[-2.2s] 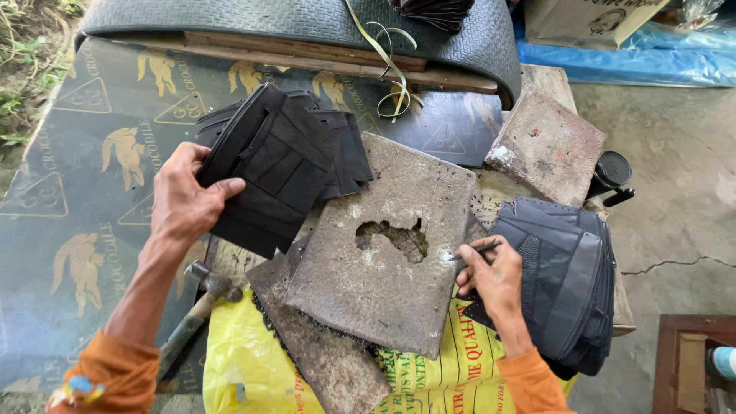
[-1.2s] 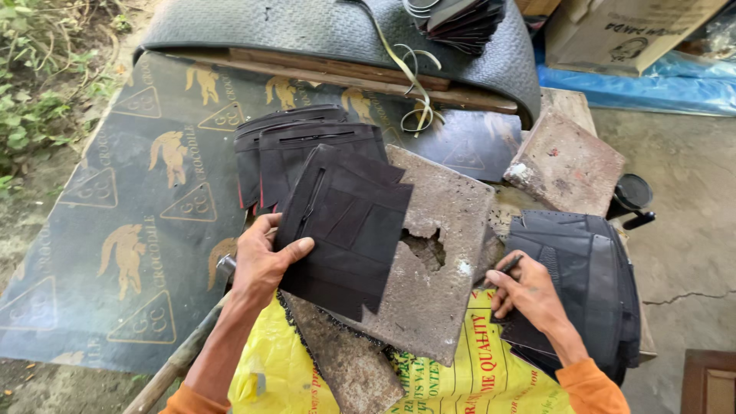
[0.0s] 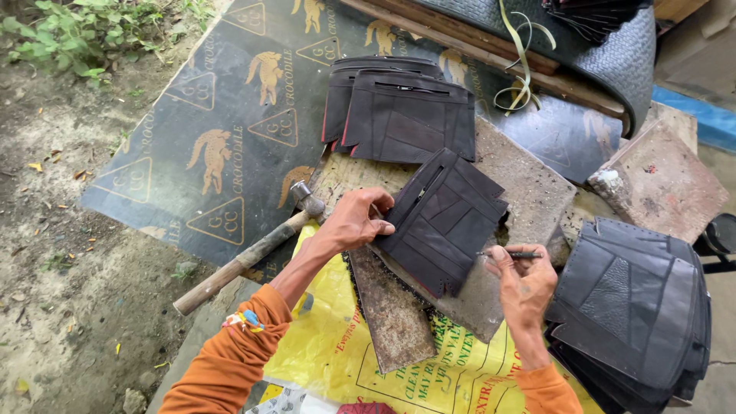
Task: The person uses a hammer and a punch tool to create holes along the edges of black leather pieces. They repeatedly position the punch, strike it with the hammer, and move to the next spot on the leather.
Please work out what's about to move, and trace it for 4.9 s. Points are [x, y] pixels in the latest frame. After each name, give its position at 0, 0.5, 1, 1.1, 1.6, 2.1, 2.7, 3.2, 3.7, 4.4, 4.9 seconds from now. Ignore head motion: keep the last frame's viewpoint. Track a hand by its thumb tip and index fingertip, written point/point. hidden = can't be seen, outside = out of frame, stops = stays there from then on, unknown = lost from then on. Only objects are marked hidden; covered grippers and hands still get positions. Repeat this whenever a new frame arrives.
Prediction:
black leather wallet panels with zipper: [443, 222] [448, 224] [453, 221] [453, 220] [457, 219] [457, 219] [447, 220] stops
thin metal hole punch: [512, 254] [446, 235] [431, 238] [432, 237] [430, 242] [437, 243] [453, 241] [436, 241] [423, 246] [406, 232] [399, 236]
ball-peen hammer with wooden handle: [253, 253] [253, 253] [253, 253] [253, 253] [253, 253] [253, 253] [253, 253] [253, 253] [255, 254] [257, 256] [287, 235]
left hand: [390, 229]/[388, 205] [391, 238]/[395, 217] [376, 249]/[381, 236] [374, 245]/[380, 236] [394, 195]/[405, 186] [485, 312]/[525, 305] [388, 240]/[384, 219] [383, 246]/[383, 228] [510, 351]/[544, 342] [298, 243]/[279, 216] [303, 240]/[282, 236]
right hand: [499, 246]/[509, 248] [431, 234]/[440, 233] [420, 233]/[429, 234] [420, 232]/[429, 234] [421, 240]/[427, 240] [426, 242]/[437, 240] [443, 237]/[452, 237] [431, 239]/[433, 237] [419, 241]/[423, 241] [395, 230]/[399, 234] [387, 235]/[391, 235]

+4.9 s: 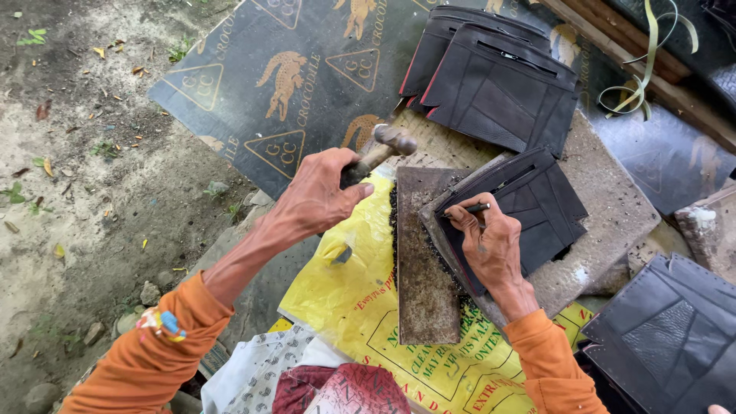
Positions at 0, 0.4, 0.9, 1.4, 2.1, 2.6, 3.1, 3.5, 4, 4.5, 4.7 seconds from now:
thin metal hole punch: [467, 210] [471, 210] [460, 209] [464, 207] [470, 203] [467, 206] [468, 212] [466, 209] [484, 217] [504, 226] [495, 238]
ball-peen hammer with wooden handle: [339, 181] [393, 194] [436, 196] [432, 214] [406, 201] [398, 198] [406, 204] [441, 202] [482, 168] [303, 199] [292, 183]
left hand: [373, 187]/[351, 177] [413, 214]/[396, 199] [448, 220]/[426, 205] [455, 228]/[429, 213] [419, 219]/[388, 210] [414, 214]/[382, 207] [422, 221]/[390, 213] [450, 227]/[423, 214] [490, 207]/[468, 194] [346, 182]/[327, 177] [330, 175]/[314, 164]
right hand: [456, 206]/[458, 208] [456, 208]/[462, 209] [451, 207]/[456, 205] [456, 207]/[451, 205] [452, 203]/[461, 203] [460, 206]/[463, 207] [455, 211]/[460, 209] [453, 211]/[457, 207] [453, 210]/[456, 206] [485, 215]/[479, 211] [475, 227]/[473, 220]

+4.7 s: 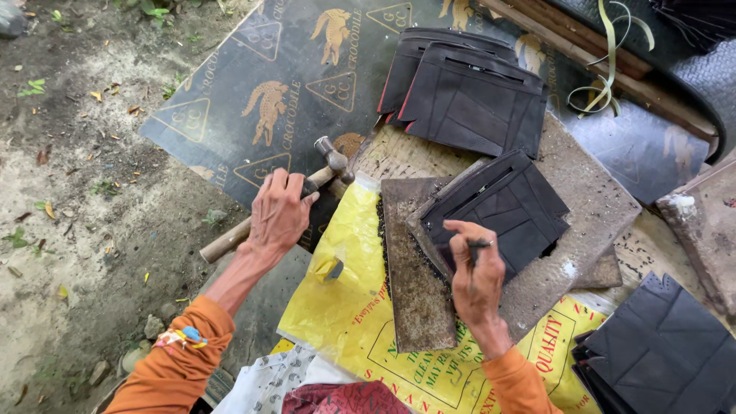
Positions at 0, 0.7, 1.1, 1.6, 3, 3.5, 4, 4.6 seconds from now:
thin metal hole punch: [476, 244] [458, 216] [480, 224] [505, 247] [467, 230] [454, 217] stops
left hand: [315, 197]/[299, 188] [318, 195]/[304, 181] [317, 197]/[303, 181] [431, 215]/[421, 175] [403, 219]/[404, 209] [322, 192]/[302, 178] stops
right hand: [455, 235]/[454, 228] [449, 211]/[449, 217] [468, 215]/[465, 220] [510, 240]/[503, 242] [460, 225]/[457, 230] [444, 216]/[444, 220] stops

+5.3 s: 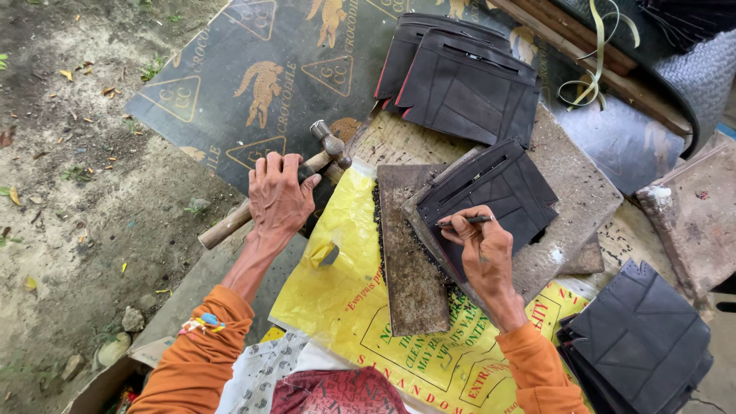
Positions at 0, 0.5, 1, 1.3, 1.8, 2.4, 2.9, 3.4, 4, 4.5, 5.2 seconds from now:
ball-peen hammer with wooden handle: [276, 191] [276, 191] [333, 201] [386, 211] [373, 209] [372, 212] [437, 208] [417, 208] [431, 204] [439, 219] [460, 195]
left hand: [319, 175]/[297, 163] [320, 177]/[298, 171] [365, 207]/[337, 210] [409, 227]/[382, 221] [396, 224]/[374, 212] [395, 226]/[372, 218] [455, 216]/[430, 208] [434, 219]/[400, 211] [444, 219]/[413, 207] [445, 234]/[416, 222] [466, 218]/[437, 202]

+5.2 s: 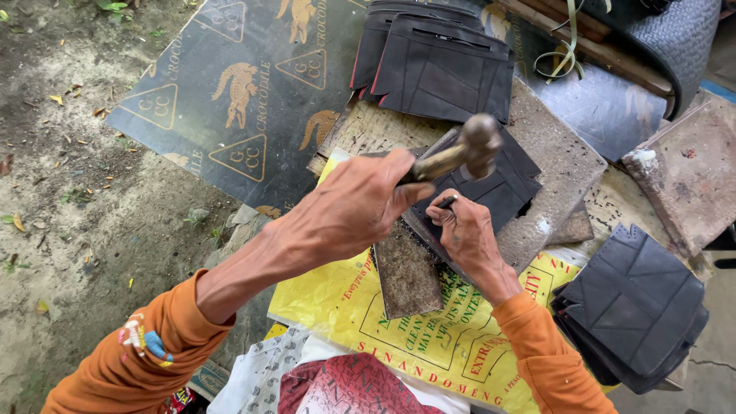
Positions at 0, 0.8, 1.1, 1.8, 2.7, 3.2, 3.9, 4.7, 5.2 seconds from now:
black leather wallet panels with zipper: [481, 190] [481, 190] [481, 190] [481, 190] [481, 190] [469, 187] [453, 166] [465, 159] [461, 166]
thin metal hole punch: [443, 205] [450, 208] [449, 210] [455, 216] [452, 215] [522, 235] [460, 212] [434, 277] [486, 252]
ball-peen hammer with wooden handle: [423, 169] [406, 187] [411, 190] [410, 194] [457, 146] [381, 177] [375, 166] [385, 154] [373, 167]
left hand: [431, 190]/[403, 179] [412, 204]/[383, 195] [420, 206]/[394, 195] [419, 211]/[391, 203] [473, 180]/[454, 176] [414, 182]/[388, 169] [404, 176]/[385, 153] [415, 144]/[399, 134] [403, 173]/[387, 154]
right hand: [440, 204]/[439, 208] [443, 206]/[442, 208] [440, 209]/[441, 213] [445, 215]/[446, 217] [443, 217]/[439, 207] [524, 224]/[517, 228] [453, 211]/[450, 216] [422, 284]/[437, 274] [475, 247]/[470, 249]

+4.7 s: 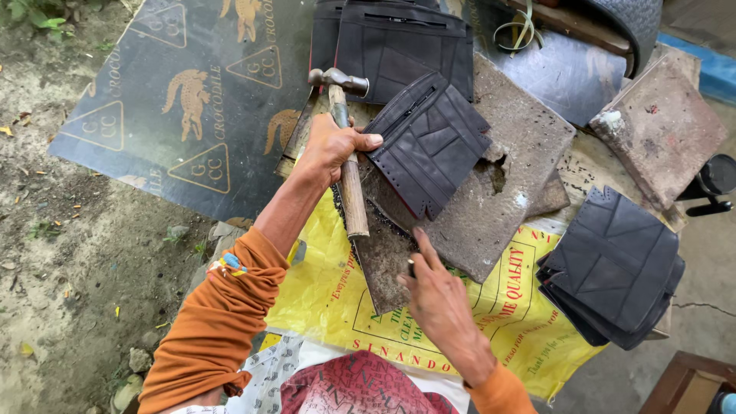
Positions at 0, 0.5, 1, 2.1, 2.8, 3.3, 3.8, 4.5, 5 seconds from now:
black leather wallet panels with zipper: [428, 146] [423, 153] [418, 153] [405, 149] [392, 154] stops
thin metal hole punch: [412, 269] [459, 237] [417, 196] [445, 209] [406, 186] [404, 186] [398, 187] [398, 187] [409, 188]
ball-peen hammer with wooden handle: [347, 149] [338, 165] [340, 162] [328, 167] [303, 151] [312, 168] [366, 153] [364, 140] [350, 181]
left hand: [377, 136]/[359, 127] [369, 167]/[350, 150] [370, 168]/[351, 148] [357, 159]/[340, 145] [336, 136]/[311, 135] [338, 168]/[316, 173] [376, 176]/[354, 174] [364, 182]/[352, 176] [361, 196]/[330, 195]
right hand: [401, 277]/[415, 266] [448, 234]/[445, 236] [412, 193]/[411, 201] [436, 205]/[433, 212] [398, 185]/[397, 192] [393, 187]/[394, 192] [387, 190]/[392, 191] [387, 190]/[395, 190] [400, 187]/[403, 193]

